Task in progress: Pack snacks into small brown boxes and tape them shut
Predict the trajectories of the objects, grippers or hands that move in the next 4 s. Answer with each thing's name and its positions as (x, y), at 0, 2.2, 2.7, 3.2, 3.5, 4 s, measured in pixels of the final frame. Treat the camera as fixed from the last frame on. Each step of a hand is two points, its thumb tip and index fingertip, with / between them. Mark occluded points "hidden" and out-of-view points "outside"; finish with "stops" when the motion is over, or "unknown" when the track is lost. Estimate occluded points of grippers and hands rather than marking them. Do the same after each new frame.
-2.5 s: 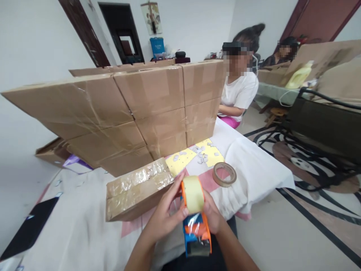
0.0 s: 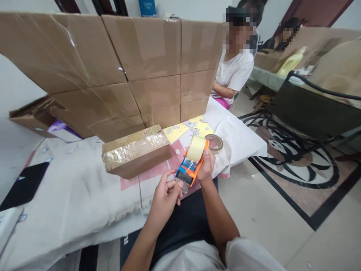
orange and blue tape dispenser with clear tape: (192, 161) (184, 169) (183, 169) (184, 169) (185, 168) (193, 162)
left hand: (182, 181)/(177, 173) (180, 191)/(170, 184) (182, 190)/(181, 204) (182, 187)/(183, 200) (178, 185)/(183, 198) (172, 185)/(177, 199)
right hand: (207, 149)/(195, 152) (195, 151)/(188, 153) (194, 151)/(184, 153) (195, 150)/(187, 153) (196, 150)/(187, 153) (206, 149)/(195, 150)

